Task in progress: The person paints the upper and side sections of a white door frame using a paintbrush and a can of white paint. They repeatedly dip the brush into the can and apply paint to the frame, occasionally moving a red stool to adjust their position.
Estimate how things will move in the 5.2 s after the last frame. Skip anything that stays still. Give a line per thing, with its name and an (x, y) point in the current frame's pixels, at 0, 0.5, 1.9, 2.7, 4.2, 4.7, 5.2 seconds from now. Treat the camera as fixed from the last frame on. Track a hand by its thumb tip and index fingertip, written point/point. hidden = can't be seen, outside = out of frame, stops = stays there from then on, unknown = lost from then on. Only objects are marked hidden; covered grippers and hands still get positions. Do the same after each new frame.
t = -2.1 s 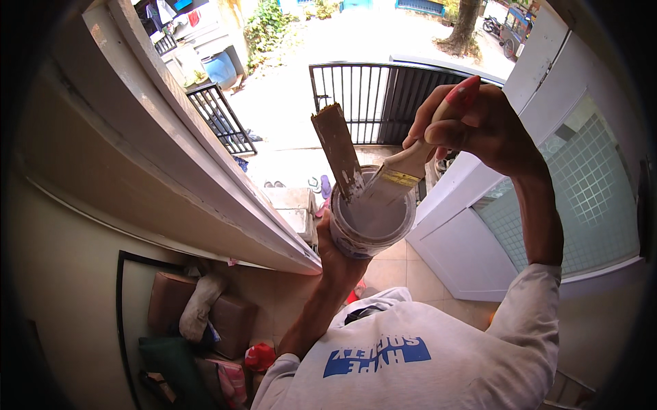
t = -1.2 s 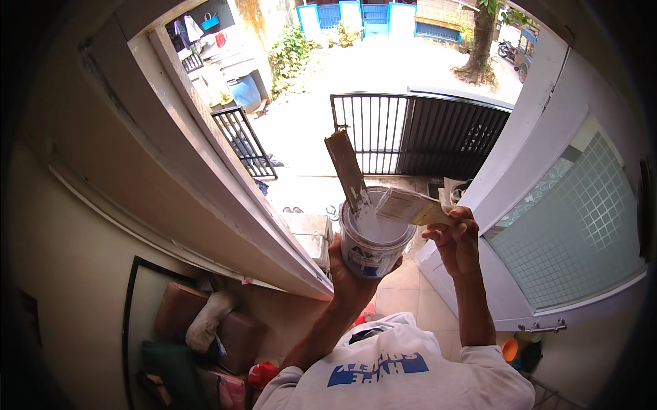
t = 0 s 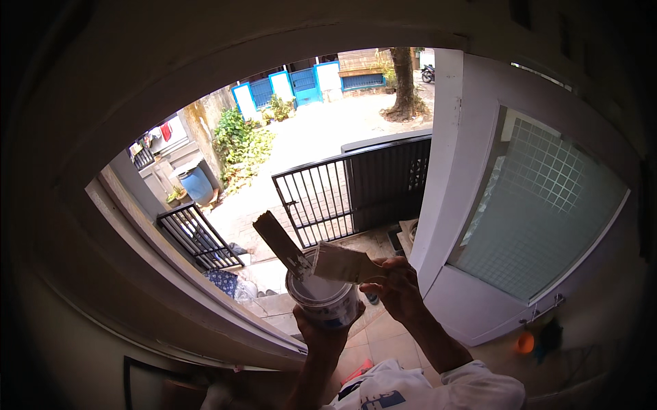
paintbrush with red-tipped wooden handle: (362, 270) (463, 114) (465, 50) (457, 51) (473, 51) stops
can of white paint with stir stick: (324, 291) (314, 304) (308, 321) stops
left hand: (298, 302)/(325, 282) (301, 310)/(324, 289) (288, 323)/(316, 305) (290, 326)/(318, 307) (285, 325)/(310, 307) (290, 323)/(314, 305) (294, 323)/(316, 305)
right hand: (392, 275)/(385, 260) (483, 138)/(477, 127) (476, 57)/(474, 56) (469, 55)/(465, 54) (477, 39)/(479, 44) (487, 38)/(481, 40) (482, 41)/(479, 42)

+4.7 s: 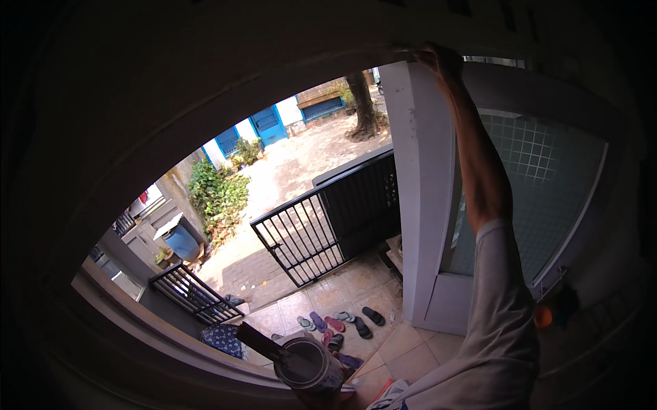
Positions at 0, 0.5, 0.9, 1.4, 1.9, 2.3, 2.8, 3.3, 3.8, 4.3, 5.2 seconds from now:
paintbrush with red-tipped wooden handle: (419, 53) (423, 51) (414, 55) (406, 62) (417, 54) (418, 54) (417, 56) (420, 53) (396, 72) stops
right hand: (431, 37)/(426, 40) (427, 41)/(424, 42) (424, 42)/(421, 42) (413, 52)/(414, 55) (419, 48)/(418, 50) (421, 45)/(421, 47) (421, 48)/(420, 51) (424, 48)/(428, 49) (416, 72)/(412, 75) (401, 77)/(399, 77) (410, 82)/(406, 81)

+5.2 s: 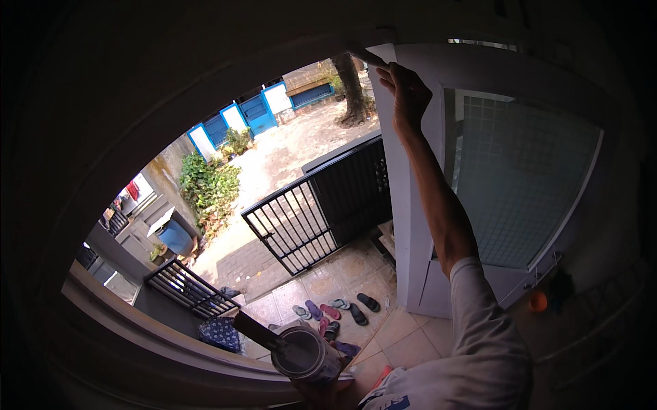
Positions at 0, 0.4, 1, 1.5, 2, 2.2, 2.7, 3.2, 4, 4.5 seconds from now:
paintbrush with red-tipped wooden handle: (376, 60) (386, 45) (384, 37) (405, 33) (406, 37) (395, 37) (405, 32) (393, 50) (412, 31) (399, 36)
right hand: (393, 65)/(389, 64) (387, 51)/(392, 42) (384, 36)/(388, 34) (410, 21)/(411, 22) (406, 26)/(409, 28) (395, 26)/(405, 28) (406, 9)/(407, 21) (407, 49)/(407, 46) (418, 20)/(421, 20) (398, 21)/(398, 24)

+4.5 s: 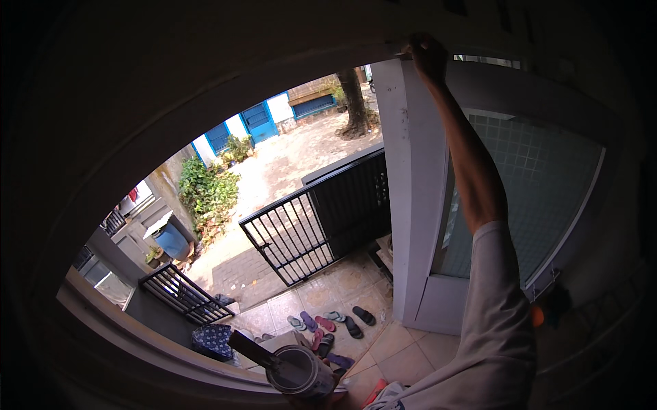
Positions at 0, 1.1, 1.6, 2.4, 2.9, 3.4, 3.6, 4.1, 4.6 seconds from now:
paintbrush with red-tipped wooden handle: (408, 52) (404, 51) (410, 53) (387, 69) (123, 211) (299, 101) (157, 180) (301, 118) (117, 225)
can of white paint with stir stick: hidden hidden hidden (299, 382) (299, 391) (291, 401) (302, 388) (294, 399) (295, 404)
right hand: (408, 37)/(408, 40) (405, 43)/(408, 44) (414, 50)/(414, 49) (396, 66)/(392, 63) (148, 240)/(128, 227) (306, 102)/(309, 90) (168, 223)/(154, 203) (311, 137)/(317, 118) (152, 234)/(150, 208)

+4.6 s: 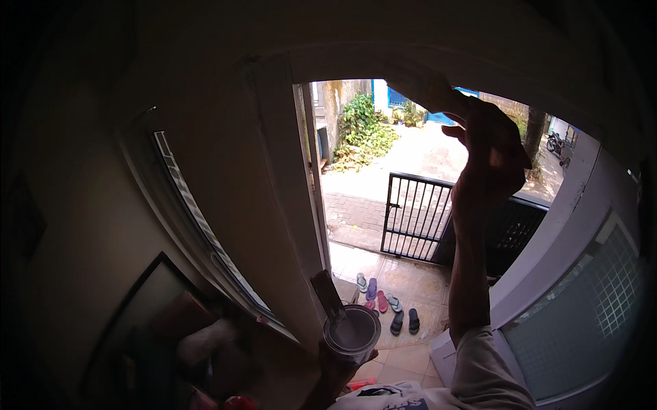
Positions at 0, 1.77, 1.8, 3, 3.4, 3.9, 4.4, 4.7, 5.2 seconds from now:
paintbrush with red-tipped wooden handle: (443, 96) (363, 172) (370, 170) (377, 128) (361, 147) (363, 229) (351, 194) (374, 302) (342, 269)
can of white paint with stir stick: (351, 334) (311, 373) (310, 373) (311, 373) (311, 377) (313, 373) stops
left hand: (331, 329)/(361, 321) (296, 370)/(313, 348) (295, 370)/(312, 348) (295, 369)/(311, 347) (296, 370)/(311, 349) (300, 367)/(314, 347) (299, 365)/(315, 345) stops
right hand: (479, 127)/(486, 113) (376, 178)/(371, 169) (382, 175)/(379, 165) (376, 151)/(379, 130) (371, 173)/(372, 155) (376, 250)/(372, 238) (371, 225)/(364, 211) (381, 306)/(373, 299) (350, 288)/(350, 273)

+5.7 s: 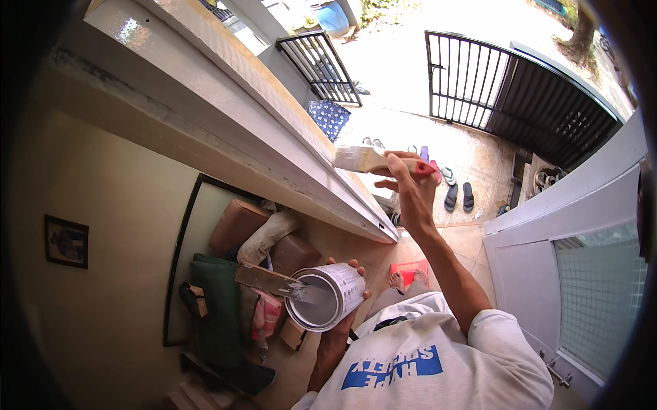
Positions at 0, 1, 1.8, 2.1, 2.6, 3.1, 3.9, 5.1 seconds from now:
paintbrush with red-tipped wooden handle: (380, 162) (367, 149) (375, 263) (377, 257) (410, 229) (403, 195) (388, 193) (363, 143)
can of white paint with stir stick: (324, 296) (328, 292) (382, 262) (380, 260) (378, 254) (341, 274) (322, 293) (327, 295)
left hand: (310, 287)/(329, 260) (315, 282)/(333, 259) (339, 259)/(367, 242) (336, 260)/(364, 242) (338, 254)/(364, 236) (330, 263)/(346, 238) (312, 280)/(324, 257) (314, 283)/(327, 260)
right hand: (389, 156)/(382, 154) (402, 147)/(385, 138) (363, 271)/(374, 258) (367, 264)/(379, 253) (439, 201)/(426, 206) (443, 183)/(423, 182) (394, 188)/(390, 188) (375, 128)/(368, 132)

